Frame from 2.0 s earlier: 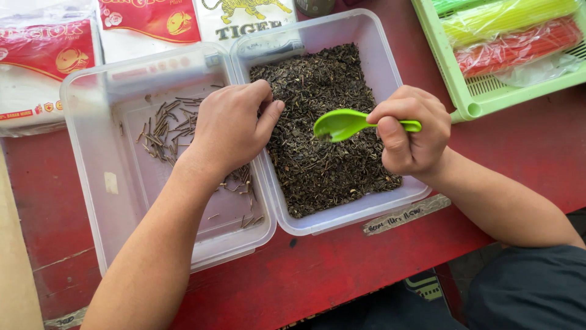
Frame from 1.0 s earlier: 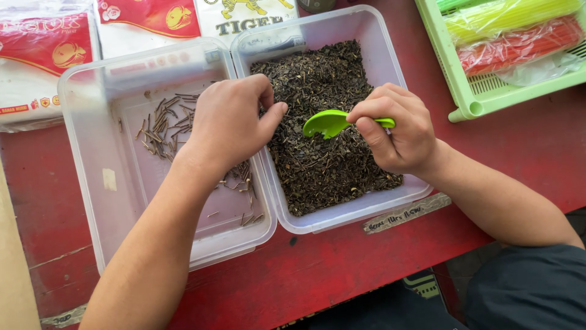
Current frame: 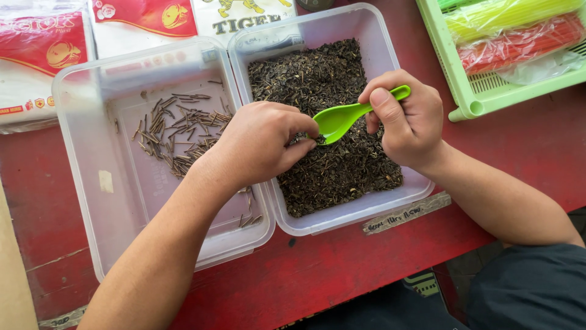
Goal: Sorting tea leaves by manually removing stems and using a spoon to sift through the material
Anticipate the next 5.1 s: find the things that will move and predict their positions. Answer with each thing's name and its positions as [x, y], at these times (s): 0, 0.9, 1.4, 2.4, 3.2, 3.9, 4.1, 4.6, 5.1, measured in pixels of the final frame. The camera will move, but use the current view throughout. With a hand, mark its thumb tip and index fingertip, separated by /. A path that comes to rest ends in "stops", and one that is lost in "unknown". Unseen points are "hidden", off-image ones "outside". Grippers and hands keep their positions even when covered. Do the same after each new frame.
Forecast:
green plastic spoon: [349, 115] [364, 127] [356, 109] [349, 111] [354, 109] [353, 107] [351, 103] [356, 100] [358, 98]
left hand: [311, 143]/[313, 141] [298, 89]/[290, 96] [294, 89]/[288, 95] [294, 97]/[285, 104] [297, 96]/[290, 100] [288, 106]/[275, 108] [264, 114]/[256, 115] [231, 137]/[214, 153] [319, 122]/[302, 120]
right hand: [378, 88]/[364, 100] [389, 108]/[376, 117] [378, 116]/[368, 111] [367, 95]/[362, 103] [386, 83]/[372, 94] [388, 89]/[377, 94] [389, 87]/[378, 91] [398, 87]/[379, 90] [399, 86]/[380, 90]

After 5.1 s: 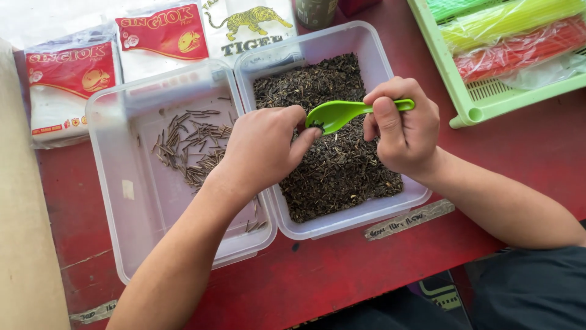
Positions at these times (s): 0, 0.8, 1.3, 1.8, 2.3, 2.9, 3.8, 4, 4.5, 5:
green plastic spoon: [348, 111] [350, 108] [348, 110] [348, 110] [348, 101] [349, 105] [348, 113] [344, 113] [338, 115] [333, 114]
left hand: [315, 133]/[300, 132] [301, 128]/[296, 130] [305, 130]/[301, 138] [305, 129]/[302, 133] [304, 121]/[297, 129] [300, 123]/[299, 127] [297, 134]/[281, 145] [276, 152]/[265, 161] [225, 168]/[214, 180] [266, 111]/[259, 98]
right hand: [385, 98]/[369, 102] [388, 93]/[374, 99] [376, 95]/[365, 101] [376, 96]/[365, 101] [377, 96]/[362, 97] [381, 100]/[368, 102] [387, 115]/[366, 113] [364, 117]/[358, 112] [363, 114]/[350, 109] [342, 110]/[341, 108]

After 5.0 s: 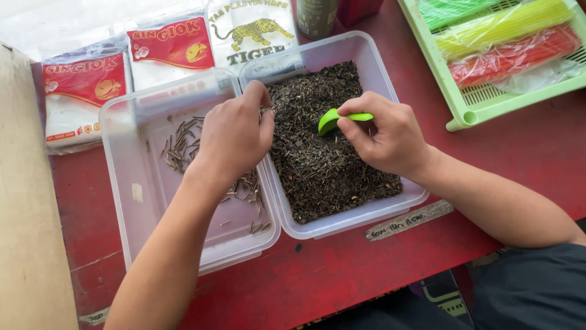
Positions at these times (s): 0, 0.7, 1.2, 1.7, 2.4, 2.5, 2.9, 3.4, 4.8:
green plastic spoon: [332, 118] [328, 77] [339, 81] [347, 78] [349, 93] [349, 92] [350, 95] [351, 106] [342, 124]
left hand: [269, 117]/[262, 105] [272, 116]/[265, 109] [271, 116]/[263, 111] [272, 116]/[264, 113] [272, 117]/[264, 114] [272, 117]/[264, 114] [272, 118]/[264, 115] [272, 118]/[264, 115] [310, 147]/[313, 145]
right hand: [340, 114]/[340, 113] [348, 96]/[333, 72] [359, 91]/[350, 74] [358, 79]/[358, 69] [358, 86]/[362, 90] [359, 87]/[364, 89] [357, 89]/[364, 93] [363, 91]/[367, 95] [357, 105]/[353, 110]

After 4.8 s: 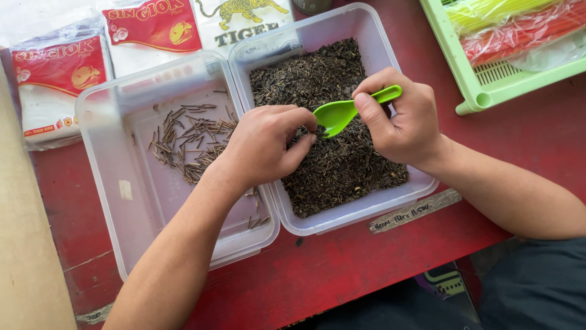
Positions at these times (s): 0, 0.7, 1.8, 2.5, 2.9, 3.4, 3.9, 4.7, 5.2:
green plastic spoon: [345, 111] [346, 102] [334, 129] [341, 109] [342, 95] [327, 96] [324, 98] [331, 105] [334, 108]
left hand: [310, 136]/[313, 134] [308, 126]/[307, 122] [300, 112]/[294, 108] [300, 111]/[293, 108] [298, 109]/[293, 107] [292, 102]/[292, 100] [289, 98]/[294, 100] [213, 147]/[208, 149] [258, 122]/[262, 97]
right hand: [362, 88]/[357, 94] [364, 87]/[358, 91] [344, 132]/[341, 129] [350, 102]/[349, 105] [356, 96]/[349, 93] [344, 105]/[330, 92] [346, 109]/[330, 97] [353, 107]/[337, 100] [352, 101]/[338, 100]

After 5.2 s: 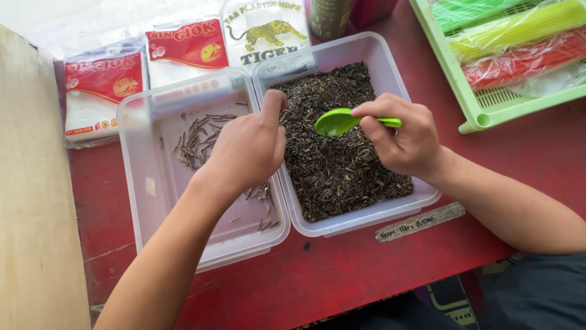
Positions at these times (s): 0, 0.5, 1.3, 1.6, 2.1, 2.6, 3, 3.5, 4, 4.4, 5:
green plastic spoon: [346, 119] [359, 103] [371, 108] [380, 101] [367, 106] [340, 114] [333, 119] [342, 121] [341, 123] [347, 105] [357, 118]
left hand: [277, 130]/[282, 108] [282, 132]/[286, 111] [281, 131]/[285, 113] [277, 133]/[283, 115] [278, 133]/[284, 115] [293, 128]/[286, 117] [293, 128]/[286, 118] [308, 137]/[311, 129] [312, 147]/[318, 147] [310, 135]/[311, 130] [312, 127]/[301, 134]
right hand: [362, 114]/[350, 112] [367, 102]/[365, 98] [377, 98]/[374, 103] [374, 100]/[382, 100] [373, 101]/[375, 101] [358, 113]/[352, 107] [349, 121]/[342, 113] [358, 107]/[352, 111] [355, 107]/[349, 113] [360, 118]/[353, 112] [373, 125]/[364, 122]

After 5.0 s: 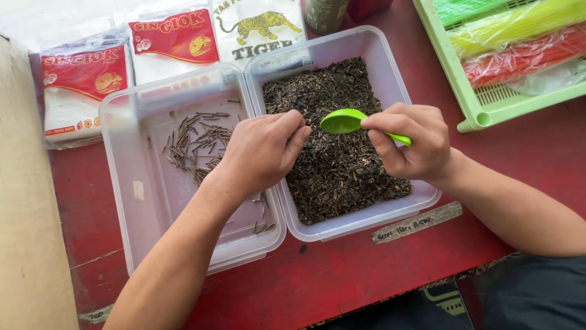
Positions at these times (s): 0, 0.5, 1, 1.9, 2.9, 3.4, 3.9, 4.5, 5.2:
green plastic spoon: [353, 120] [364, 127] [361, 127] [357, 126] [348, 128] [347, 125] [338, 91] [360, 94] [364, 112]
left hand: [307, 129]/[295, 135] [298, 127]/[293, 127] [295, 124]/[293, 124] [262, 145]/[267, 139] [262, 128]/[268, 153] [196, 128]/[176, 169] [292, 117]/[281, 131] [296, 124]/[285, 135] [300, 128]/[287, 137]
right hand: [371, 128]/[361, 124] [386, 141]/[377, 132] [383, 140]/[375, 132] [378, 139]/[371, 132] [365, 134]/[360, 131] [367, 134]/[360, 128] [355, 107]/[341, 93] [379, 108]/[368, 93] [378, 101]/[372, 106]

